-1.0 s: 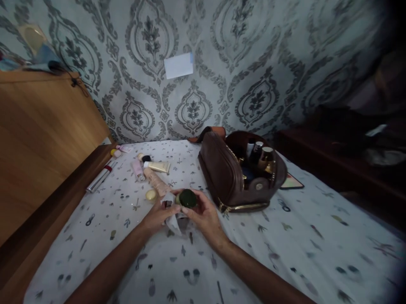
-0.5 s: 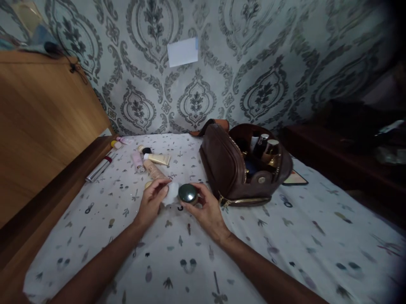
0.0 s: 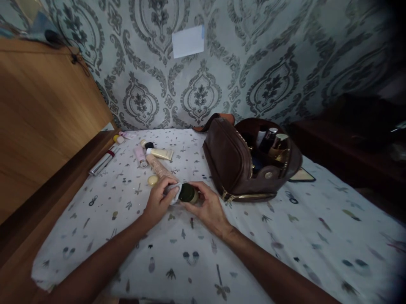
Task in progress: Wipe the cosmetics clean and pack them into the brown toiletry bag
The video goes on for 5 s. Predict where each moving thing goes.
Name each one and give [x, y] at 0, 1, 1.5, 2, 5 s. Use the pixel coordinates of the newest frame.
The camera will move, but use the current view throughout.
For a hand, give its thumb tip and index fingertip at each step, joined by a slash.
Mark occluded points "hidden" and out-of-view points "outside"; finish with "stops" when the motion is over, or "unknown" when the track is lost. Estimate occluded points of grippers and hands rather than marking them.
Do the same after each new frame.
white wipe: [174, 193] [176, 207] [178, 211] [179, 214] [186, 205]
right hand: [182, 201]/[185, 186] [182, 198]/[188, 181] [175, 211]/[179, 182] [183, 205]/[190, 183] [248, 157]/[230, 146]

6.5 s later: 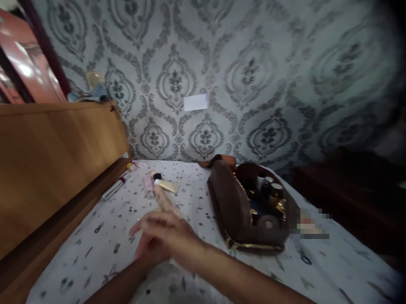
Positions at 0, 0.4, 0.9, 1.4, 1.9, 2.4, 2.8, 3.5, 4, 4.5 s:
small dark jar with black lid: [157, 177] [157, 177] [157, 177] [157, 171] [170, 214] [180, 225] [180, 230] [179, 228] [178, 225] [179, 222]
white wipe: hidden [165, 219] [158, 210] [151, 199] [153, 211] [167, 228] [168, 234] [166, 226] [168, 224] [174, 231]
left hand: [188, 228]/[190, 233] [171, 217]/[174, 221] [160, 211]/[162, 206] [150, 205]/[153, 198] [154, 201]/[156, 198] [171, 217]/[175, 214] [175, 221]/[174, 224] [171, 221]/[175, 219] [169, 220]/[174, 220] [175, 229]/[180, 228]
right hand: [147, 216]/[138, 215] [163, 185]/[163, 185] [156, 178]/[161, 175] [153, 173]/[157, 174] [163, 218]/[168, 208] [169, 228]/[173, 215] [172, 233]/[172, 221] [168, 234]/[171, 217] [172, 232]/[172, 214] [173, 229]/[174, 213]

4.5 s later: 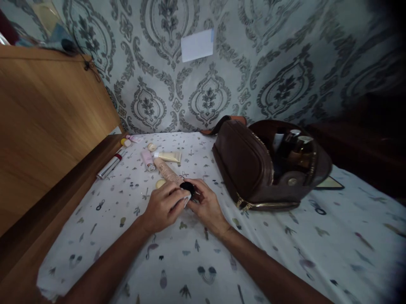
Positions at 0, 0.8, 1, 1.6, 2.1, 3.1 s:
small dark jar with black lid: [188, 190] [190, 191] [191, 189] [187, 192] [187, 200] [201, 185]
white wipe: [185, 199] [180, 192] [187, 196] [174, 192] [186, 194] [179, 201]
left hand: [185, 197]/[190, 195] [181, 190]/[185, 187] [186, 197]/[192, 195] [176, 185]/[181, 183] [182, 193]/[190, 192] [181, 193]/[182, 190]
right hand: [182, 198]/[182, 181] [181, 200]/[185, 182] [183, 198]/[187, 182] [180, 201]/[184, 178] [180, 203]/[187, 173] [192, 192]/[197, 179]

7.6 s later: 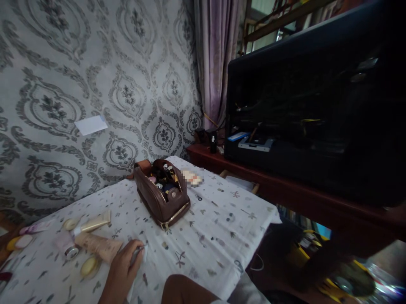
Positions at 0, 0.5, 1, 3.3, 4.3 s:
small jar with yellow lid: [16, 243] [16, 243] [16, 243] [47, 234] [129, 250]
white wipe: [141, 260] [141, 258] [103, 253] [42, 261] hidden
left hand: [142, 249]/[144, 250] [142, 249]/[144, 251] [104, 244]/[108, 246] [51, 236]/[48, 226] [132, 272]/[125, 238]

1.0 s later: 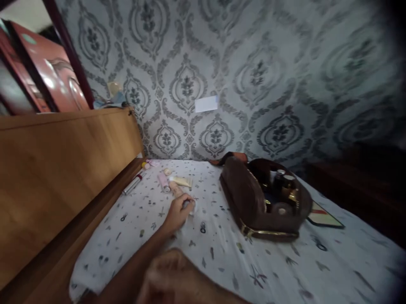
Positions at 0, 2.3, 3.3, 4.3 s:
small jar with yellow lid: [145, 165] [160, 171] [210, 222] [212, 225]
white wipe: [191, 208] [155, 183] hidden [200, 230]
left hand: [194, 202]/[194, 205] [161, 173]/[161, 166] [206, 240]/[207, 211] [205, 216]/[203, 217]

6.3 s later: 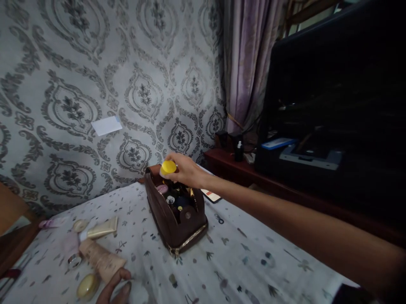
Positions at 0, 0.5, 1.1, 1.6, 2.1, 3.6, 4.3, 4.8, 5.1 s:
small jar with yellow lid: [169, 169] [155, 199] [138, 259] [149, 261] [145, 269] [163, 176] [161, 180] [161, 181] hidden
white wipe: hidden hidden [126, 297] [135, 286] outside hidden hidden [148, 287] [135, 298]
right hand: [166, 174]/[165, 165] [151, 209]/[154, 193] [126, 287]/[124, 246] [141, 278]/[145, 257] [143, 288]/[140, 259] [164, 181]/[160, 176] [164, 184]/[160, 181] unknown

